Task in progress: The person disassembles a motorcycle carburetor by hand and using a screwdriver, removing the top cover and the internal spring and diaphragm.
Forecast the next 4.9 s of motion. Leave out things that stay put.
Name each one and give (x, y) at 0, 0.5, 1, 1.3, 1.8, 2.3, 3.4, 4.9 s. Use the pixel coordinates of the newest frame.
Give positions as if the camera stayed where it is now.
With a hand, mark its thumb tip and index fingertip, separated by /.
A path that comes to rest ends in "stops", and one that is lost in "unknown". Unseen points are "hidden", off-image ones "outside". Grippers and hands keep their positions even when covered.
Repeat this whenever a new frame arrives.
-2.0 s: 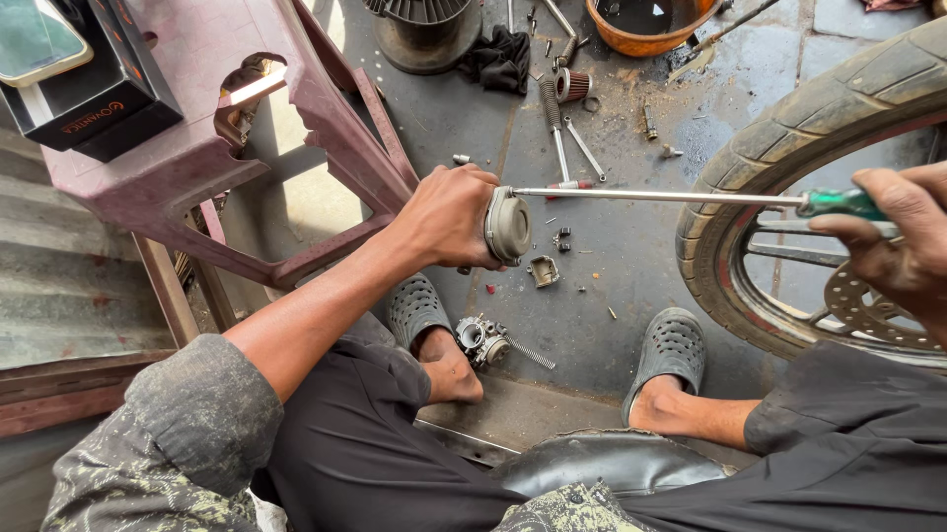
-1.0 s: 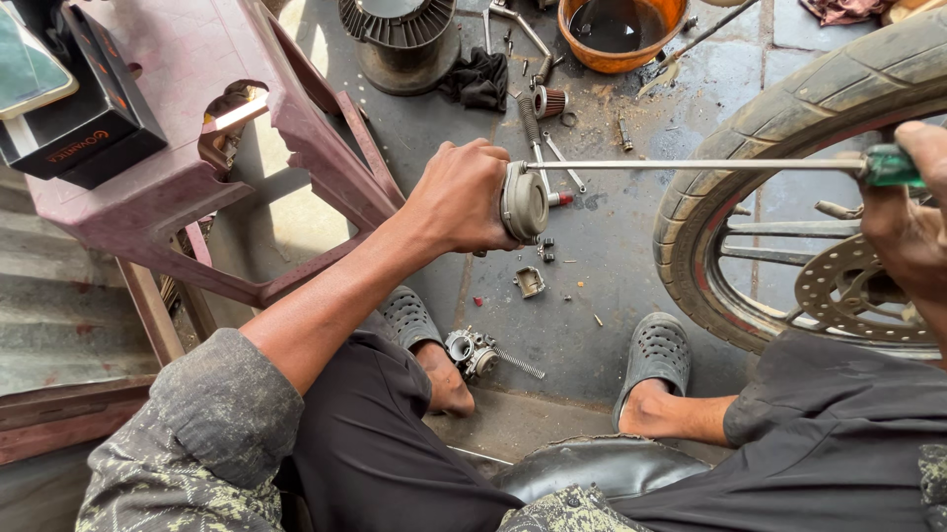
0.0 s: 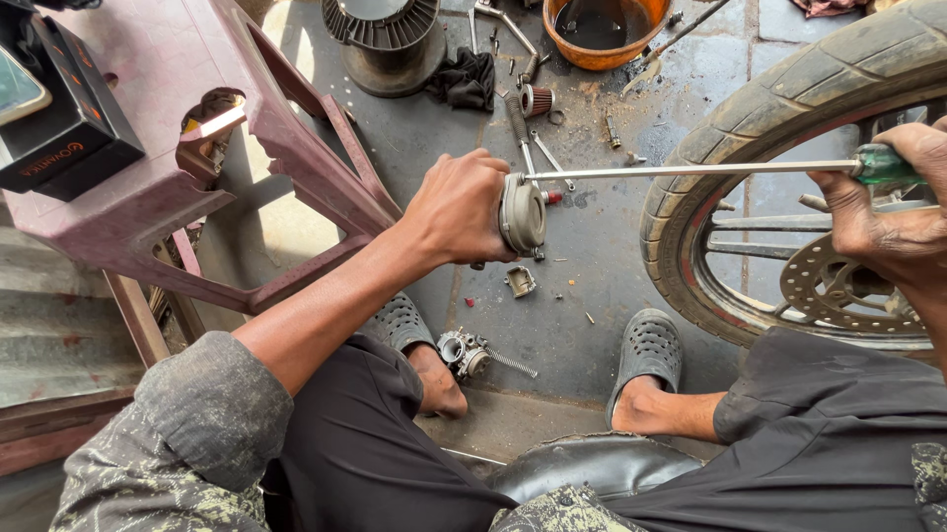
grey metal carburetor with round top cover: (515, 216) (507, 149) (489, 138) (480, 146) (490, 155) (497, 171) (466, 194) (471, 192)
long green-handled screwdriver: (740, 168) (726, 141) (734, 162) (726, 164) (720, 175) (734, 173) (663, 193) (672, 200)
left hand: (516, 252)/(499, 210) (513, 184)/(498, 132) (512, 174)/(485, 135) (499, 184)/(475, 139) (505, 191)/(487, 143) (503, 209)/(483, 162) (469, 228)/(444, 192) (475, 228)/(459, 181)
right hand: (821, 173)/(875, 171) (779, 169)/(838, 160) (807, 178)/(872, 164) (801, 180)/(857, 161) (789, 188)/(849, 155) (804, 171)/(851, 138) (719, 206)/(759, 163) (712, 202)/(774, 176)

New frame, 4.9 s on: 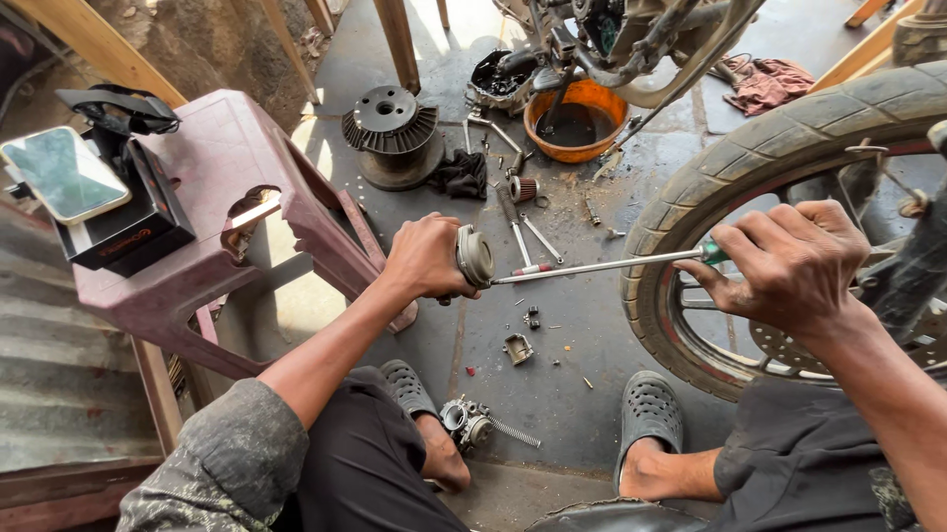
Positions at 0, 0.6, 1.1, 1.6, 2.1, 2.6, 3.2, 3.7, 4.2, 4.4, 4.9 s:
grey metal carburetor with round top cover: (468, 259) (481, 270) (475, 253) (478, 261) (478, 269) (474, 267) (469, 259) (476, 266) (476, 269) (478, 268) (481, 277)
long green-handled screwdriver: (644, 262) (641, 274) (640, 265) (639, 270) (640, 278) (632, 278) (628, 281) (633, 282) (632, 285) (632, 293) (599, 275)
left hand: (472, 291)/(457, 249) (484, 307)/(466, 266) (483, 283)/(469, 246) (482, 298)/(461, 260) (479, 303)/(461, 265) (475, 301)/(455, 265) (471, 289)/(452, 255) (475, 294)/(457, 263) (469, 290)/(461, 264) (463, 285)/(463, 259) (485, 305)/(467, 273)
right hand: (678, 262)/(728, 239) (677, 282)/(739, 260) (671, 273)/(727, 262) (681, 282)/(700, 253) (670, 286)/(711, 273) (668, 288)/(699, 276) (667, 289)/(702, 285) (675, 284)/(710, 277) (680, 283)/(708, 278) (668, 300)/(692, 288) (623, 290)/(632, 287)

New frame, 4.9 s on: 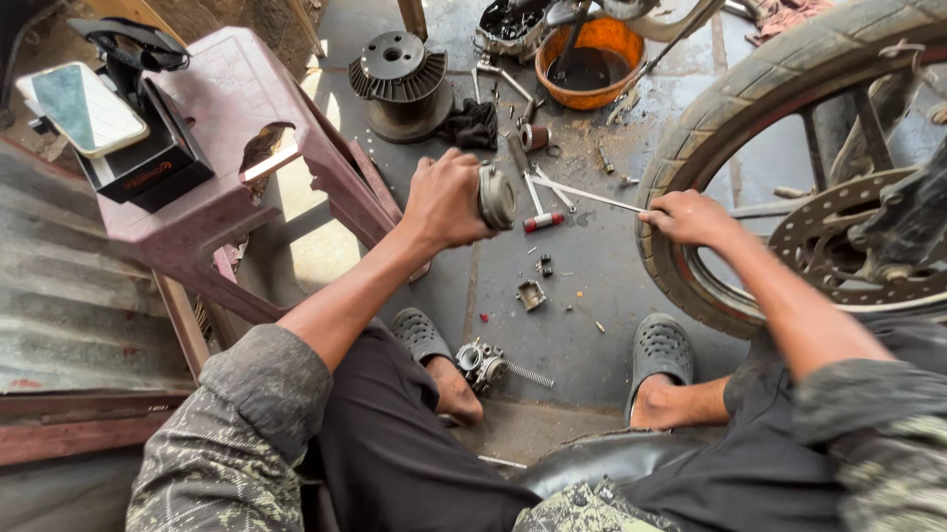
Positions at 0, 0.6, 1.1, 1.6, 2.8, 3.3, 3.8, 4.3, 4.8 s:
grey metal carburetor with round top cover: (493, 198) (522, 193) (506, 204) (492, 193) (550, 92) (600, 53) (596, 65) (562, 135) (603, 168)
long green-handled screwdriver: (614, 202) (598, 338) (591, 317) stops
left hand: (497, 227)/(479, 195) (538, 230)/(513, 184) (550, 219)/(534, 178) (488, 164)/(516, 168) (563, 175)/(516, 30) (541, 179)/(500, 35) (534, 192)/(488, 33) (526, 188)/(477, 23) (564, 192)/(557, 58)
right hand: (638, 220)/(647, 219) (586, 338)/(581, 342) (569, 271)/(574, 271) unknown

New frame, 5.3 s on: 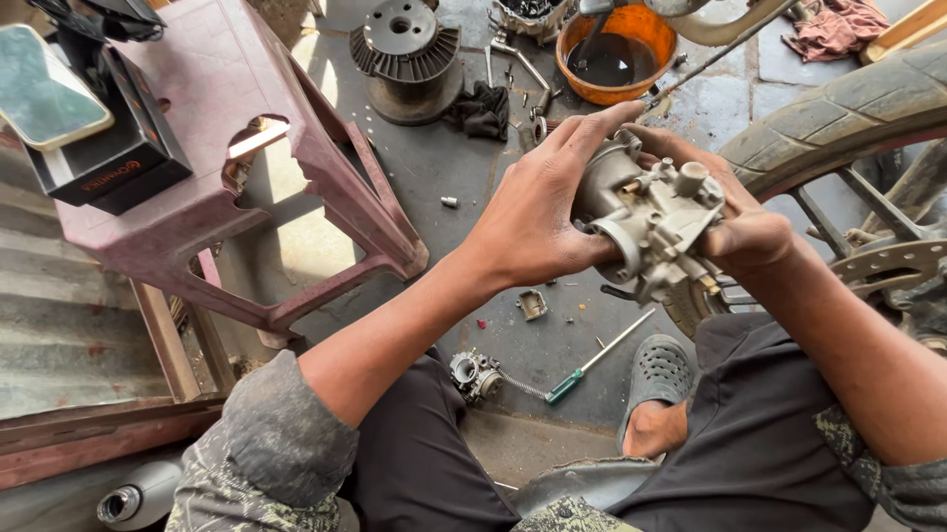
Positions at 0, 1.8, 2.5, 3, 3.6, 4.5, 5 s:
grey metal carburetor with round top cover: (648, 219) (643, 183) (554, 173) (537, 186) (511, 184) (544, 202) (553, 208)
long green-handled screwdriver: (599, 356) (599, 356) (599, 356) (599, 356) (602, 302) (821, 133) (797, 129)
left hand: (629, 242)/(641, 99) (585, 180)/(570, 155) (569, 163)/(583, 132) (553, 183)/(542, 145) (547, 209)/(526, 148) (563, 234)/(534, 171) (567, 242)/(544, 176)
right hand: (716, 240)/(622, 137) (702, 165)/(691, 150) (575, 215)/(578, 165) (553, 306)/(562, 280) (583, 314)/(574, 300) outside outside

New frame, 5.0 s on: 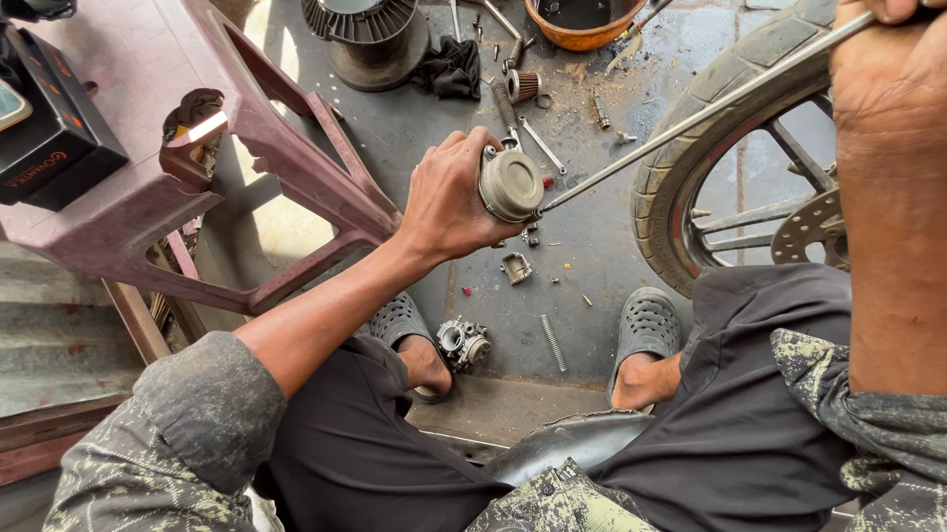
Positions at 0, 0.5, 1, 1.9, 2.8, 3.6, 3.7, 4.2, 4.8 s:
grey metal carburetor with round top cover: (509, 186) (510, 183) (514, 180) (538, 203) (540, 218) (533, 192) (539, 193) (545, 195) (545, 198)
long green-handled screwdriver: (762, 81) (758, 81) (744, 75) (767, 81) (741, 61) (736, 67) (745, 63) (753, 66) (753, 67)
left hand: (527, 220)/(496, 154) (526, 215)/(494, 154) (527, 212)/(492, 158) (545, 243)/(519, 186) (547, 250)/(525, 194) (540, 222)/(513, 167) (543, 223)/(520, 163) (548, 229)/(529, 167) (546, 233)/(528, 171)
right hand: outside/(946, 2) outside outside/(941, 11) outside/(924, 4) outside outside outside outside outside

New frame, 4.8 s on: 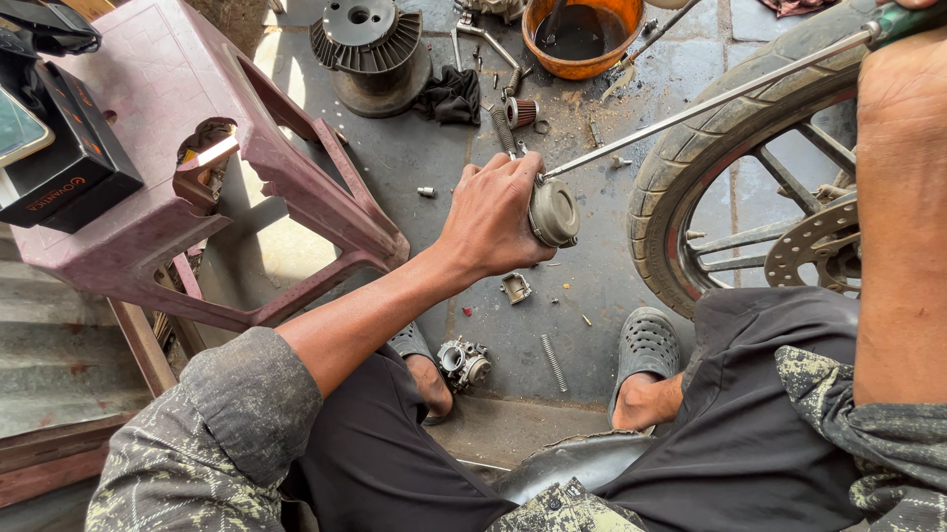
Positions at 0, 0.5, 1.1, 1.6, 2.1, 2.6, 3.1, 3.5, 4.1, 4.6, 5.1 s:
long green-handled screwdriver: (747, 89) (746, 93) (729, 60) (708, 52) (707, 42) (707, 48) (713, 51) (713, 44) (695, 34) stops
left hand: (550, 246)/(533, 187) (553, 254)/(531, 197) (567, 256)/(540, 193) (551, 239)/(524, 182) (554, 241)/(526, 183) (558, 242)/(531, 186) (561, 242)/(532, 187) (563, 241)/(531, 187) (557, 240)/(529, 183) stops
right hand: outside outside outside outside outside outside outside/(834, 11) outside outside outside outside

